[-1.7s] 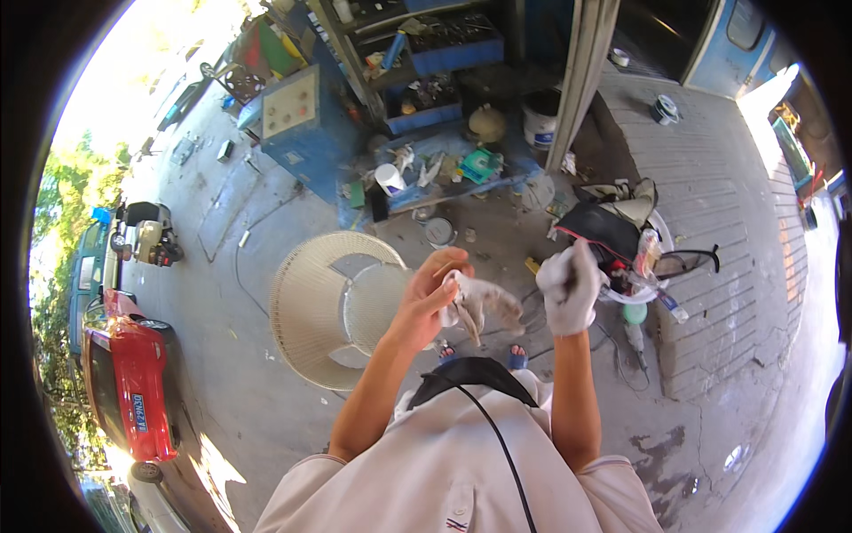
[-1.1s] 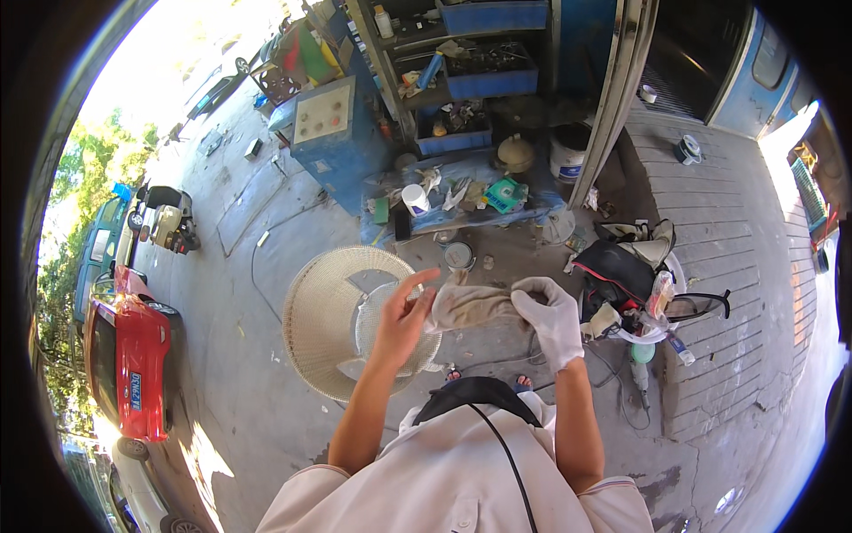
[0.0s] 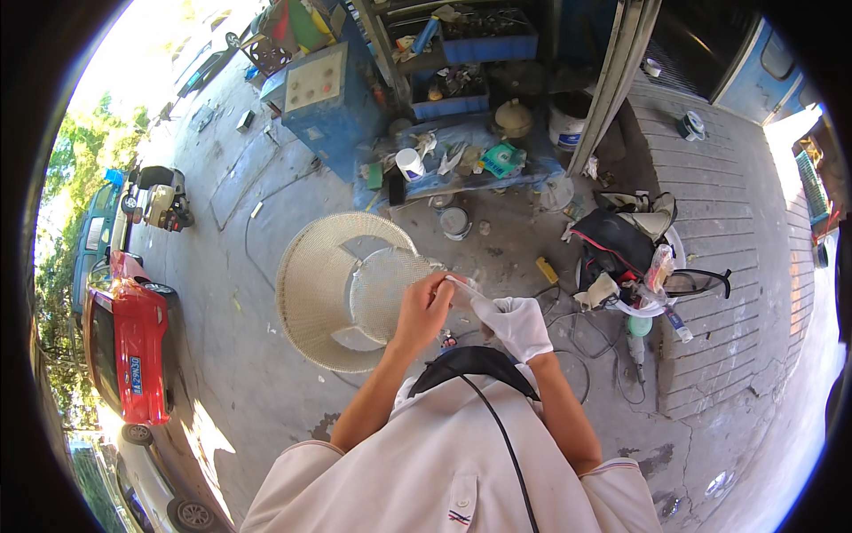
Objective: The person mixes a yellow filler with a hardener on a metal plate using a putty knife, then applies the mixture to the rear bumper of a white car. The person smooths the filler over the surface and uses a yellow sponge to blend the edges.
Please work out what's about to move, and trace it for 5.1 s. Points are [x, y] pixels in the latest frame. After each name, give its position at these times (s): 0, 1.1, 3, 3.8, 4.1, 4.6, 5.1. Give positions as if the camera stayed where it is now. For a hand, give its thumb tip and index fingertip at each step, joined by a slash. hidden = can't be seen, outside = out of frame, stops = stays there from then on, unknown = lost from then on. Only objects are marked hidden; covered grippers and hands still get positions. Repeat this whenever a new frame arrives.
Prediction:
dark metal mixing plate: hidden hidden [473, 161] [478, 164] [445, 201] [649, 335] [769, 406]
yellowish flat putty scraper: hidden hidden [474, 158] [482, 155] [424, 169] [637, 278] [773, 394]
left hand: [452, 288]/[460, 290] [451, 280]/[451, 295] [377, 259]/[395, 261] [388, 223]/[397, 228] [438, 181]/[444, 172] [621, 235]/[651, 267] [762, 391]/[767, 386]
right hand: [476, 300]/[485, 325] [477, 320]/[481, 319] [476, 170]/[477, 179] [483, 168]/[487, 175] [454, 204]/[461, 200] [615, 360]/[651, 345] [753, 413]/[754, 406]

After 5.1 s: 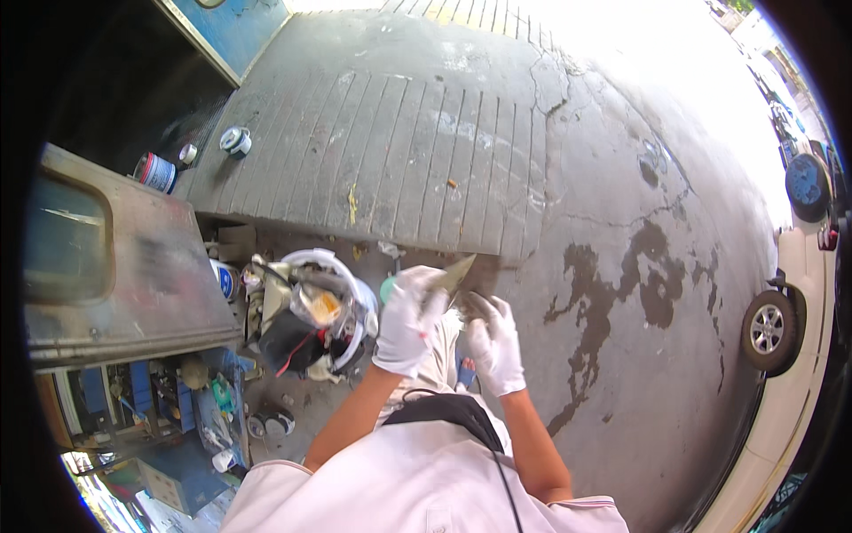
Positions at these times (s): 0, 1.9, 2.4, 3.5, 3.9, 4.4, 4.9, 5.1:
dark metal mixing plate: [479, 280] [203, 51] hidden [265, 115] [285, 107] [274, 113] [252, 118] [248, 122]
yellowish flat putty scraper: [453, 280] [191, 51] [222, 135] [230, 142] [229, 143] stops
round metal can lid: [232, 137] [232, 137] [232, 137] [262, 133] [277, 129] [271, 123] [263, 113] [263, 113]
white and blue hardener tube: hidden [177, 96] [215, 130] [267, 120] stops
left hand: [441, 296]/[441, 275] [199, 60]/[209, 55] [229, 125]/[228, 134] [260, 129]/[262, 131] [283, 123]/[285, 117] [276, 126]/[280, 128] [253, 121]/[257, 129] [249, 122]/[253, 131]
right hand: [471, 322]/[473, 296] [202, 45]/[196, 56] [223, 132]/[224, 135] [226, 141]/[228, 145] [242, 144]/[241, 145] [232, 139]/[231, 141] [222, 142]/[222, 146] [221, 141]/[221, 146]

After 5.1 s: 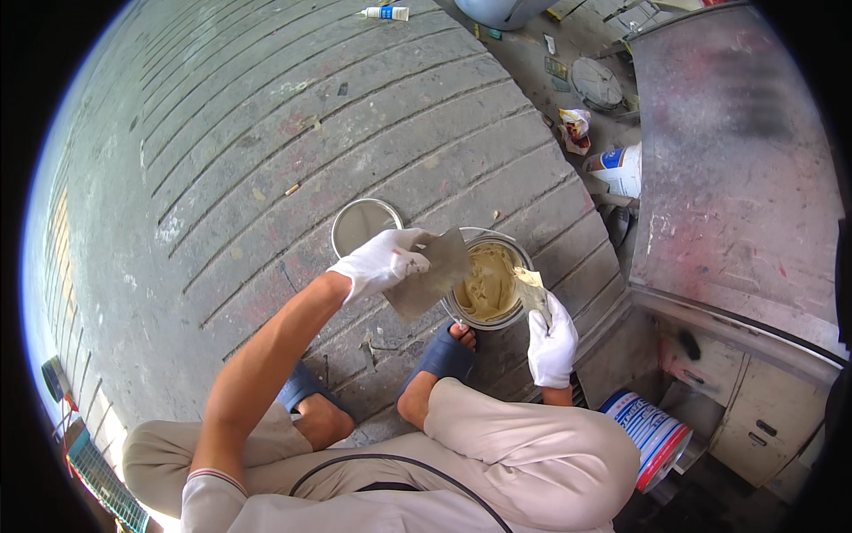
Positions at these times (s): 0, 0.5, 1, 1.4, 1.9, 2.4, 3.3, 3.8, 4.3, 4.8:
dark metal mixing plate: [429, 274] [394, 333] [401, 304] [415, 281] [464, 294] [434, 281] [429, 269] [374, 253] [282, 223] [381, 214]
yellowish flat putty scraper: [532, 294] [531, 287] [530, 279] [519, 295] [537, 308] [508, 261] [493, 272] [350, 195] [239, 217] [350, 175]
round metal can lid: [366, 228] [366, 228] [366, 228] [366, 228] [366, 228] [366, 228] [366, 228] [361, 239] [357, 246] [504, 302]
left hand: [427, 267]/[432, 246] [395, 325]/[421, 313] [402, 293]/[420, 275] [411, 269]/[425, 250] [458, 283]/[478, 253] [429, 269]/[448, 241] [410, 263]/[437, 231] [351, 239]/[361, 233] [267, 232]/[270, 229] [366, 205]/[367, 201]
right hand: [534, 314]/[542, 293] [478, 279]/[478, 275] [492, 308]/[491, 299] [519, 325]/[520, 307] [523, 330]/[534, 304] [500, 294]/[516, 254] [480, 310]/[479, 279] [387, 203]/[377, 187] [372, 270]/[382, 264] [534, 292]/[549, 283]

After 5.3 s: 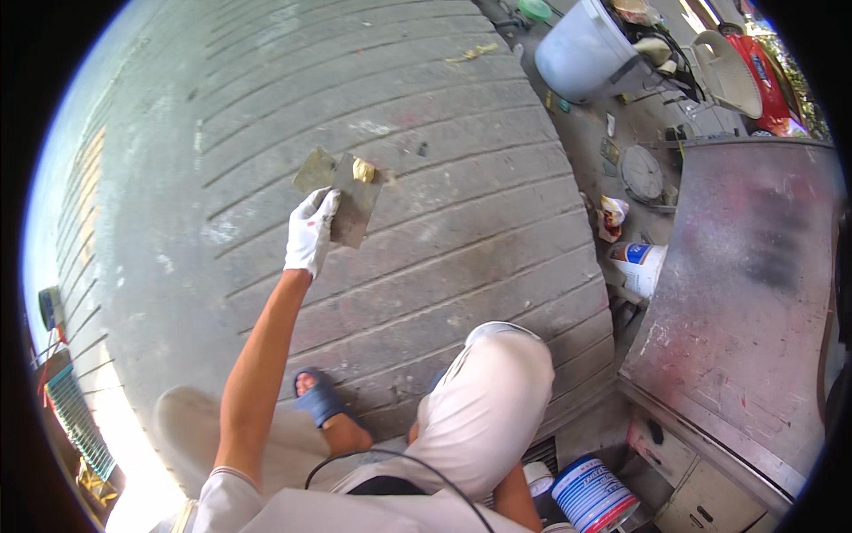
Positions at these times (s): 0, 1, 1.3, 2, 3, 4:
dark metal mixing plate: [354, 201] outside outside [180, 180] outside outside
yellowish flat putty scraper: [315, 172] outside outside hidden outside outside
white and blue hardener tube: [518, 37] [518, 37] [518, 37] [521, 43] outside outside
left hand: [333, 194]/[337, 192] outside outside [166, 166]/[169, 177] outside outside
right hand: [500, 381]/[533, 365] [579, 97]/[581, 102] [542, 94]/[542, 104] [506, 63]/[511, 65] outside outside

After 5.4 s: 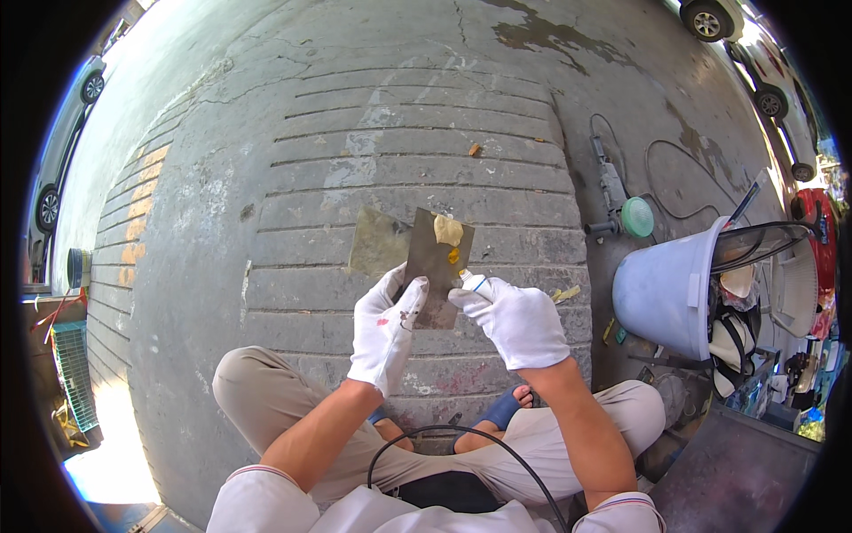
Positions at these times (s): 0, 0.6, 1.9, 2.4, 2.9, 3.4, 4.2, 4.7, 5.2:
dark metal mixing plate: [437, 268] [453, 275] [449, 268] [422, 277] [333, 227] [455, 293] [419, 252] [430, 257] [451, 271]
yellowish flat putty scraper: [379, 244] [399, 252] [390, 257] [372, 232] [477, 289] [499, 281] [482, 263] [491, 264] [517, 250]
white and blue hardener tube: [477, 284] [484, 290] [468, 293] [434, 374] stops
left hand: [422, 281]/[420, 263] [436, 304]/[439, 278] [426, 301]/[427, 279] [399, 283]/[411, 272] [331, 248]/[333, 225] [422, 312]/[436, 280] [394, 280]/[394, 248] [411, 288]/[412, 259] [423, 293]/[425, 265]
right hand: [458, 300]/[474, 287] [467, 299]/[483, 307] [461, 303]/[475, 308] [454, 291]/[456, 292] [484, 280]/[476, 246] [517, 250]/[513, 240] [479, 304]/[472, 253] [489, 311]/[482, 265] [503, 290]/[509, 242]

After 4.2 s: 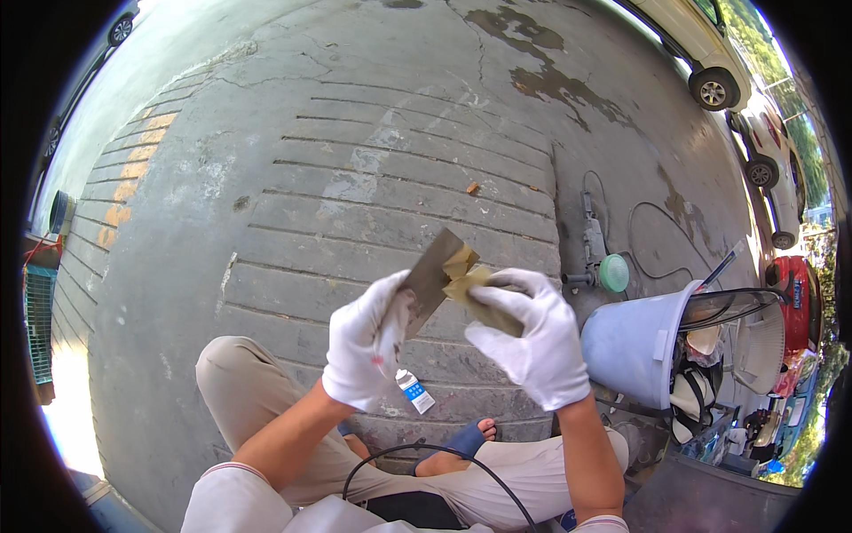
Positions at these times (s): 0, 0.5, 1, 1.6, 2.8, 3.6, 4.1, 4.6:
dark metal mixing plate: [431, 280] [441, 286] [459, 302] [443, 290] [448, 292] [451, 301] [452, 329] [428, 323]
yellowish flat putty scraper: [487, 298] [495, 301] [523, 292] [494, 307] [491, 314] [529, 289] [516, 318] [492, 308]
left hand: [404, 302]/[408, 272] [419, 312]/[425, 285] [430, 318]/[435, 293] [424, 308]/[427, 287] [426, 316]/[432, 289] [415, 314]/[426, 294] [417, 328]/[424, 307] [415, 314]/[422, 293]
right hand: [478, 336]/[481, 289] [485, 343]/[488, 301] [503, 325]/[518, 284] [490, 346]/[496, 307] [495, 351]/[501, 309] [510, 341]/[518, 296] [502, 354]/[504, 306] [479, 352]/[488, 310]

